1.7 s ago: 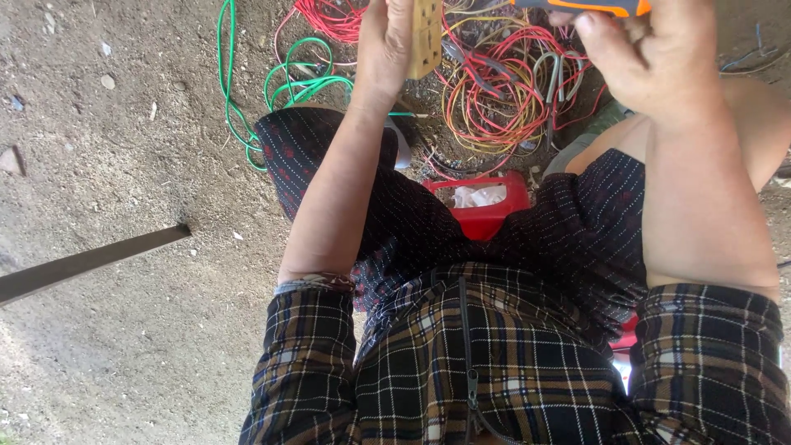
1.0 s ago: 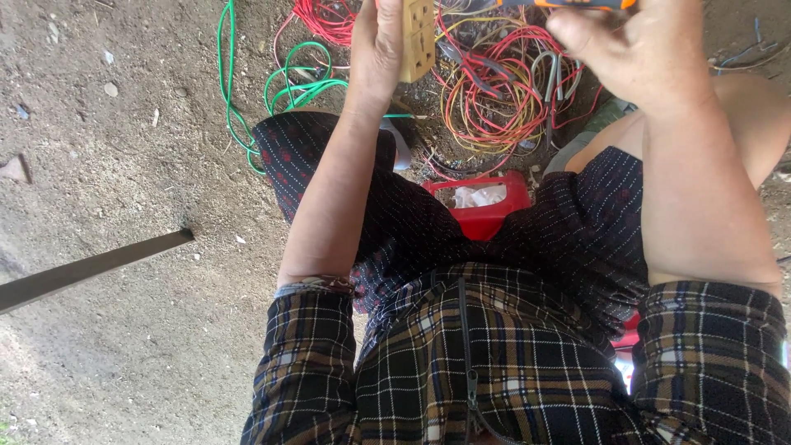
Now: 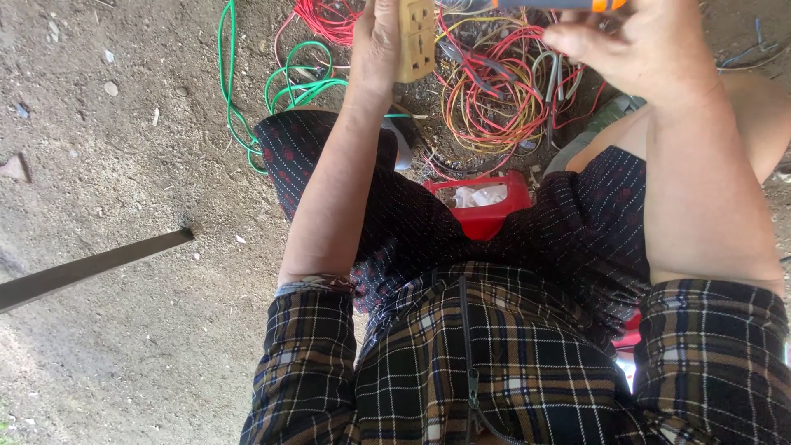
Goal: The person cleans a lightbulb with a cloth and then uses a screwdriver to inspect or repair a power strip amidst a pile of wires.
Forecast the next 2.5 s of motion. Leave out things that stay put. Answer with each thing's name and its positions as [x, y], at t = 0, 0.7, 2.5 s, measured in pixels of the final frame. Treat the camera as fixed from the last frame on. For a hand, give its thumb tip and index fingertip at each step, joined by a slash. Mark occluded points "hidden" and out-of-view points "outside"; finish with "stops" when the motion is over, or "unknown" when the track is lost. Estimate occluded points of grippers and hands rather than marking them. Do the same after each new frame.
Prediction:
right hand: [559, 27]/[569, 22] [566, 19]/[563, 17] [565, 15]/[585, 22]

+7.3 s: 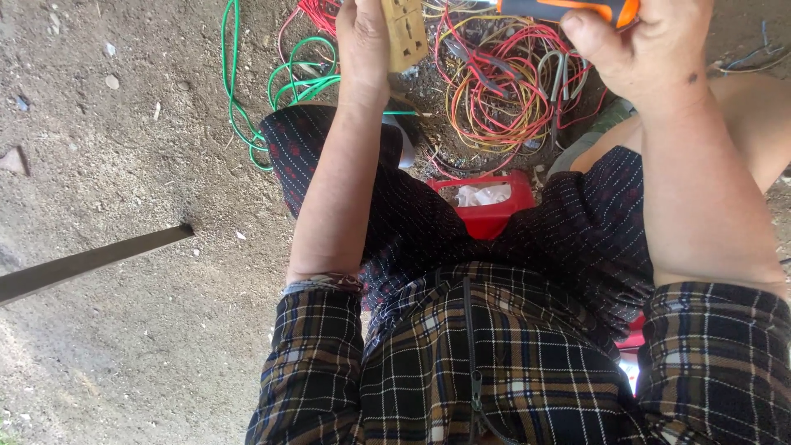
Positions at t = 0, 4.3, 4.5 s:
yellow and orange power strip: [404, 27] [406, 43] [416, 44]
left hand: outside outside [404, 3]/outside

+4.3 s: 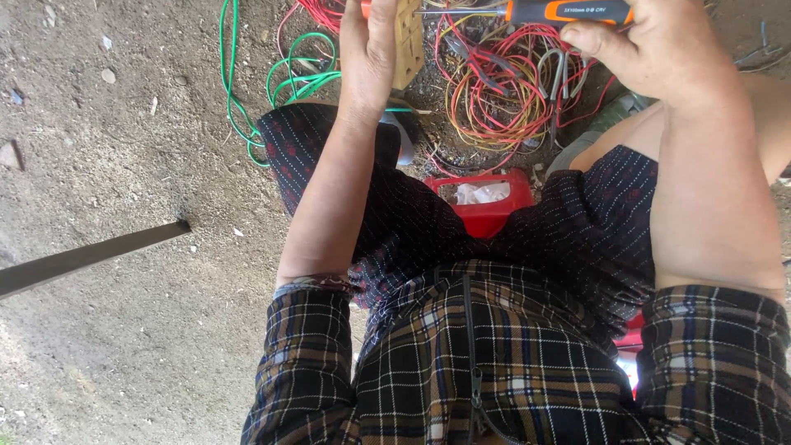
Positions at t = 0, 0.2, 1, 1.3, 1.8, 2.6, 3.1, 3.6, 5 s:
yellow and orange power strip: [407, 40] [416, 41] [380, 11] [364, 35] [410, 31] [423, 39] [432, 46] [433, 47] [423, 23]
orange and black screwdriver: [534, 10] [538, 19] [506, 42] [545, 42] [540, 40] [509, 46] [524, 78] [526, 79] [499, 72]
left hand: outside outside outside/[397, 14] outside outside outside outside outside outside
right hand: [570, 33]/[574, 12] [548, 39]/outside [513, 40]/[522, 58] [554, 48]/[538, 63] [535, 50]/[531, 40] [516, 51]/[512, 38] [505, 90]/[501, 56] [531, 114]/[519, 51] [507, 87]/[493, 62]

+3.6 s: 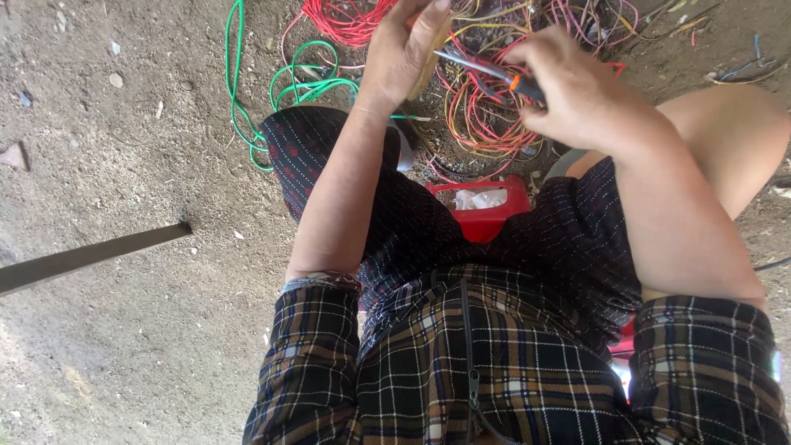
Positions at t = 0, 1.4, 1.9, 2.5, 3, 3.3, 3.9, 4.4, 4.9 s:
yellow and orange power strip: [431, 53] [422, 30] [385, 39] [407, 43] [422, 48] [408, 42] [415, 44] [412, 43] [416, 54]
orange and black screwdriver: [522, 85] [496, 78] [524, 80] [510, 86] [500, 90] [508, 86] [498, 85] [496, 89] [498, 100]
left hand: [439, 8]/outside [440, 8]/outside outside/[382, 1] outside outside outside outside outside [407, 5]/[428, 4]
right hand: [526, 119]/[515, 58] [503, 93]/[490, 68] [523, 88]/[507, 56] [512, 92]/[496, 71] [507, 96]/[487, 76] [514, 92]/[494, 71] [511, 96]/[494, 80] [504, 95]/[483, 75] [501, 104]/[481, 92]

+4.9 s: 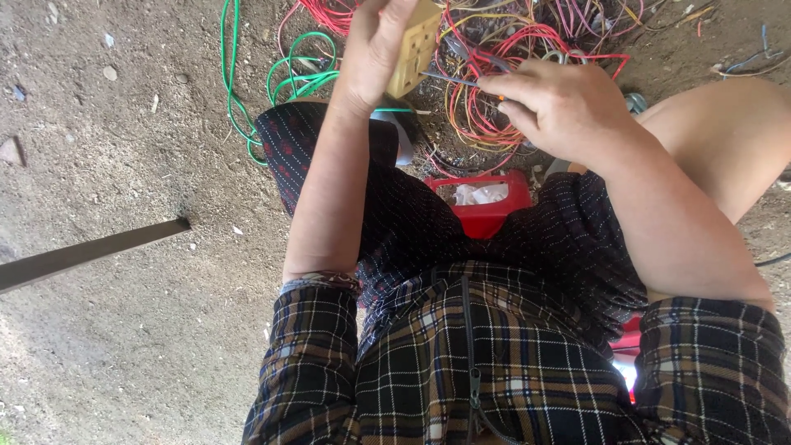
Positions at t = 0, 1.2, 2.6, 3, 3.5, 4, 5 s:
yellow and orange power strip: [415, 47] [402, 39] [392, 15] [405, 38] [418, 44] [421, 42] [413, 19]
left hand: outside outside outside/[407, 20] outside/[393, 5] [402, 1]/outside outside [439, 4]/outside
right hand: [504, 99]/[482, 86] [498, 94]/[477, 75] [494, 99]/[475, 78] [495, 100]/[475, 83] [498, 108]/[476, 89] [499, 106]/[477, 88] [485, 106]/[469, 78]

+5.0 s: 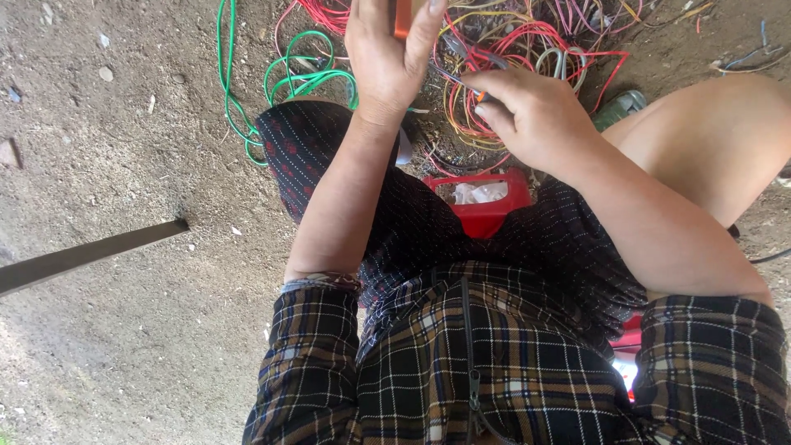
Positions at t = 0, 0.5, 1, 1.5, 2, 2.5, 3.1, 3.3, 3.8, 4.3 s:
yellow and orange power strip: [409, 19] [415, 18] [407, 22] [410, 18] [399, 17] [405, 23] [403, 17] [412, 52] [415, 67] [410, 36]
left hand: [435, 3]/outside [445, 3]/[412, 0] [435, 8]/outside [445, 6]/[407, 4] [429, 3]/outside [435, 9]/outside [435, 0]/[422, 8] outside/[410, 28] [433, 8]/[446, 28] [438, 2]/[408, 35]
right hand: [483, 106]/[467, 78] [484, 107]/[465, 81] [484, 102]/[467, 77] [485, 101]/[467, 77] [485, 103]/[469, 76] [482, 105]/[467, 77] [478, 111]/[459, 88] [480, 112]/[458, 92] [482, 119]/[458, 101] [485, 103]/[465, 85]

